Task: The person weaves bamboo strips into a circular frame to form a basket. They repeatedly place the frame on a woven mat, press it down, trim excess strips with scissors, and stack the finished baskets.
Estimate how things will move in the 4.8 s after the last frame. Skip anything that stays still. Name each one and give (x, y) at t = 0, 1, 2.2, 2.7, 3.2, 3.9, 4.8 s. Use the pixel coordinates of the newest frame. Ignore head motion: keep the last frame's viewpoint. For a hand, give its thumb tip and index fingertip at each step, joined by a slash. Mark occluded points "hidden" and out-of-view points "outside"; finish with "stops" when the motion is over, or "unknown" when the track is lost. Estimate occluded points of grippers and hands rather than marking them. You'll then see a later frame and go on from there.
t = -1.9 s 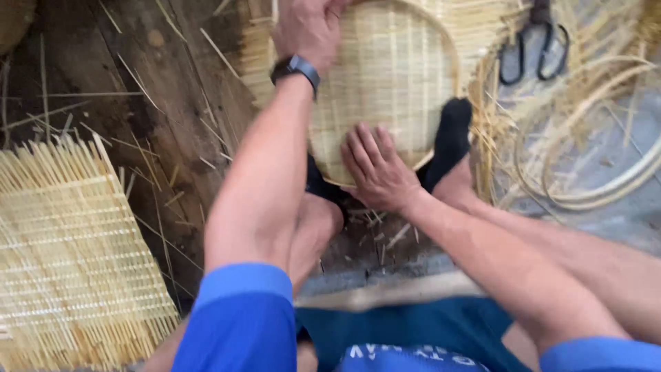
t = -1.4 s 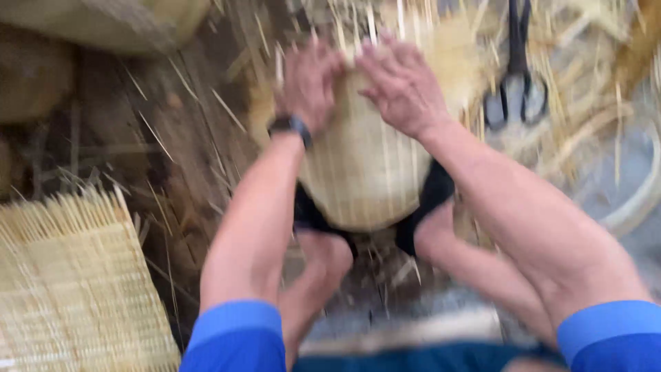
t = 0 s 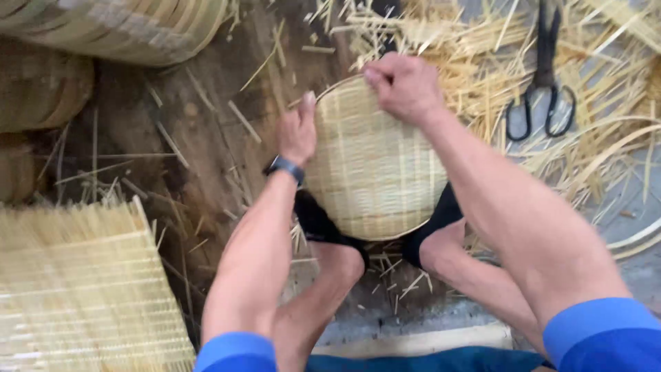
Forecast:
woven bamboo mat: (374, 160) (352, 161) (375, 162) (378, 161) (367, 153) (364, 159) (361, 163)
thin bamboo hoop: (376, 157) (352, 163) hidden hidden hidden hidden hidden
large black scissors: (543, 81) (543, 81) (543, 81) (543, 81) (514, 98) (452, 122) (458, 104)
left hand: (310, 98)/(312, 124) (280, 148)/(288, 148) (385, 172)/(376, 175) (392, 155)/(364, 141) (402, 160)/(359, 117) (397, 165)/(359, 118) (372, 187)/(387, 137)
right hand: (367, 83)/(369, 95) (422, 157)/(425, 160) (367, 149)/(337, 131) (424, 120)/(426, 100) (498, 132)/(506, 128) (473, 136)/(487, 134) (486, 115)/(493, 114)

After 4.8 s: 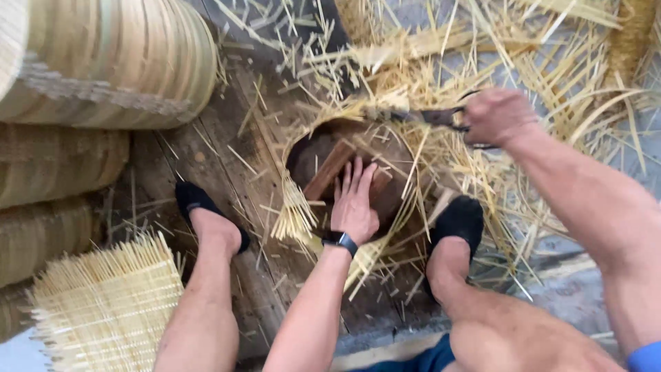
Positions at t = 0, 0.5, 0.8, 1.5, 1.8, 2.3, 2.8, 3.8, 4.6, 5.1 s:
woven bamboo mat: (351, 188) (353, 193) (352, 195) (337, 182) (340, 195) (339, 184) (345, 183) (350, 185) hidden hidden
thin bamboo hoop: hidden hidden hidden (344, 182) (345, 195) (347, 191) (349, 190) (348, 192) (348, 196) (337, 196)
round dark wooden mold: (350, 182) (358, 190) (360, 189) (346, 181) (347, 195) (350, 191) (351, 191) (350, 192) (350, 196) (340, 196)
large black scissors: (436, 118) (422, 129) (408, 131) (435, 99) (404, 132) (389, 124) (393, 131) (404, 127) (401, 127) (403, 113)
left hand: (366, 209)/(369, 161) (363, 220)/(379, 183) (367, 223)/(384, 190) (364, 219)/(352, 186) (375, 172)/(319, 172) (383, 196)/(330, 167) (379, 213)/(344, 165) (358, 227)/(368, 189) (345, 234)/(371, 213) (362, 213)/(328, 185)
right hand: (471, 121)/(478, 119) (460, 120)/(468, 125) (424, 136)/(442, 124) (455, 127)/(466, 108) (427, 140)/(447, 124) (425, 135)/(439, 117) (425, 121)/(430, 121) (422, 125)/(438, 126) (446, 133)/(452, 120) (439, 128)/(450, 107)

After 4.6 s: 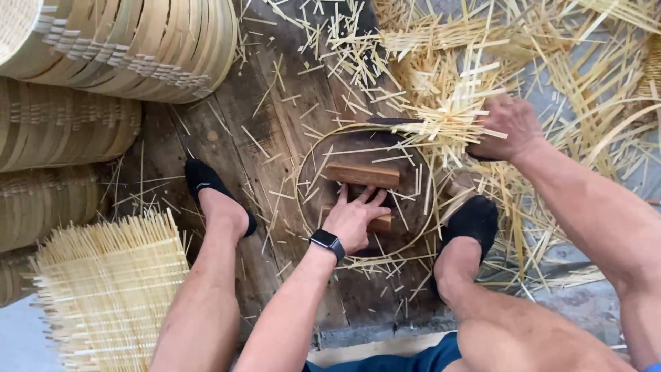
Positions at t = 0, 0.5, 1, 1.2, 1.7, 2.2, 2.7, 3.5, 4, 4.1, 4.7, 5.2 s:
thin bamboo hoop: (365, 192) (354, 191) (358, 191) (362, 195) (363, 199) (385, 200) (389, 205) (370, 172) (368, 167) (369, 158) (329, 167) (348, 149)
round dark wooden mold: (365, 192) (355, 191) (359, 191) (364, 195) (367, 200) (382, 204) (384, 207) (367, 172) (367, 165) (368, 156) (340, 157) (371, 154)
large black scissors: (429, 127) (432, 112) (426, 130) (424, 127) (498, 69) (532, 75) stops
left hand: (359, 230)/(387, 212) (379, 212)/(346, 179) (398, 202)/(341, 171) (404, 208)/(348, 172) (391, 204)/(359, 168) (364, 124)/(351, 151) (348, 133)/(338, 136) (320, 200)/(315, 201) (342, 220)/(336, 224) (350, 223)/(345, 224) (312, 206)/(310, 204) (321, 171)/(313, 142)
right hand: (473, 137)/(479, 124) (466, 131)/(480, 110) (461, 145)/(463, 133) (464, 139)/(475, 121) (502, 94)/(525, 89) (431, 167)/(434, 163) (439, 185)/(447, 169) (428, 179)/(432, 181) (433, 180)/(436, 179) (430, 184)/(434, 187) (358, 159)/(370, 137) (375, 167)/(373, 149)

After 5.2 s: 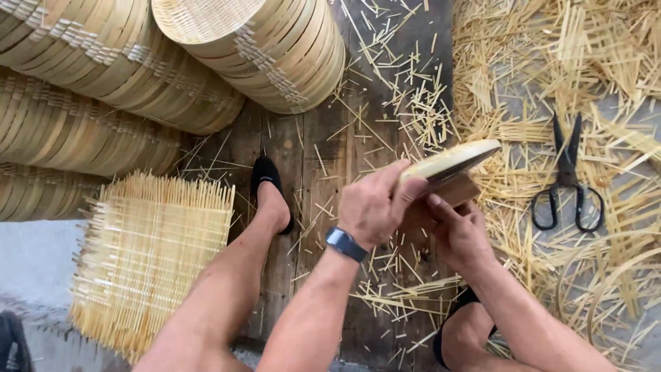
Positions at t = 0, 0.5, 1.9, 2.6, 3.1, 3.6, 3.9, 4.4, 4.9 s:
woven bamboo mat: (446, 161) (356, 140) outside outside outside outside outside hidden hidden
thin bamboo hoop: (447, 165) (356, 140) outside outside outside outside outside hidden hidden
round dark wooden mold: (446, 183) (452, 233) (429, 191) (429, 191) (429, 191) (429, 191) hidden hidden hidden
woven bamboo mat: (151, 263) (151, 263) (151, 263) (151, 263) (182, 235) (244, 179) (430, 198) (429, 194) (428, 187)
left hand: (418, 176)/(408, 158) (284, 125)/(290, 150) (245, 34)/(269, 36) (239, 40)/(241, 18) unknown
right hand: (437, 198)/(435, 186) (480, 253)/(468, 243) (484, 268)/(480, 260) (485, 270)/(481, 262) (489, 273)/(484, 265) (494, 259)/(491, 251) (539, 213)/(511, 212) (500, 209)/(499, 204) (497, 207)/(496, 201)

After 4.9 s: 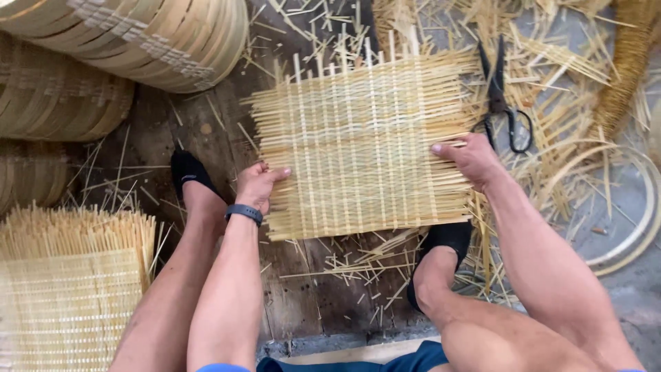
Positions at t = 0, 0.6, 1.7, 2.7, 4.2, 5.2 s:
thin bamboo hoop: (604, 205) (627, 213) (408, 98) (345, 130) (362, 133) (362, 148)
left hand: (288, 170)/(283, 166) (376, 239)/(385, 179) (249, 130)/(294, 135) (254, 156)/(265, 172) (257, 154)/(270, 150) (299, 175)/(295, 172)
right hand: (433, 151)/(432, 144) (553, 202)/(580, 201) unknown

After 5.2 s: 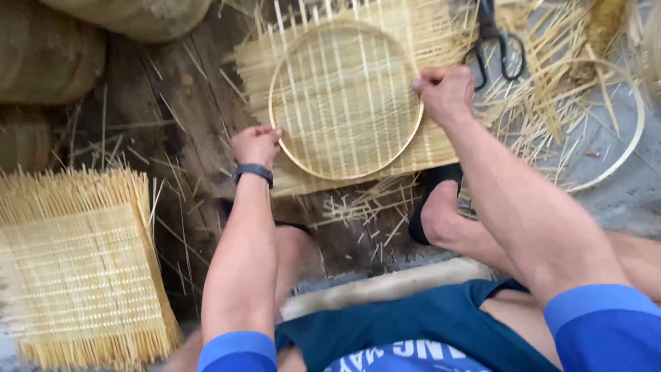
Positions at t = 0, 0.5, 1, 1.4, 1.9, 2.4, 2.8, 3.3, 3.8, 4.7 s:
woven bamboo mat: (351, 98) (351, 98) (351, 98) (353, 105) (351, 105) (348, 95) (357, 83) (354, 85) (362, 108) (349, 98)
thin bamboo hoop: (346, 99) (351, 101) (352, 101) (355, 105) (354, 103) (355, 98) (363, 93) (357, 105) (362, 118) (353, 104)
left hand: (279, 131)/(274, 128) (285, 129)/(280, 128) (286, 132)/(278, 128) (289, 132)/(282, 130) (288, 133)/(282, 132) (324, 52)/(317, 44) (327, 31)/(321, 37) (336, 38)/(334, 42) (338, 39)/(333, 50) (277, 68)/(281, 85)
right hand: (416, 86)/(423, 77) (420, 86)/(428, 80) (424, 97)/(433, 92) (361, 178)/(365, 178) (364, 176)/(366, 166) (331, 185)/(335, 130) (342, 174)/(334, 140) (354, 46)/(352, 35) (392, 50)/(385, 50) (283, 53)/(304, 51)

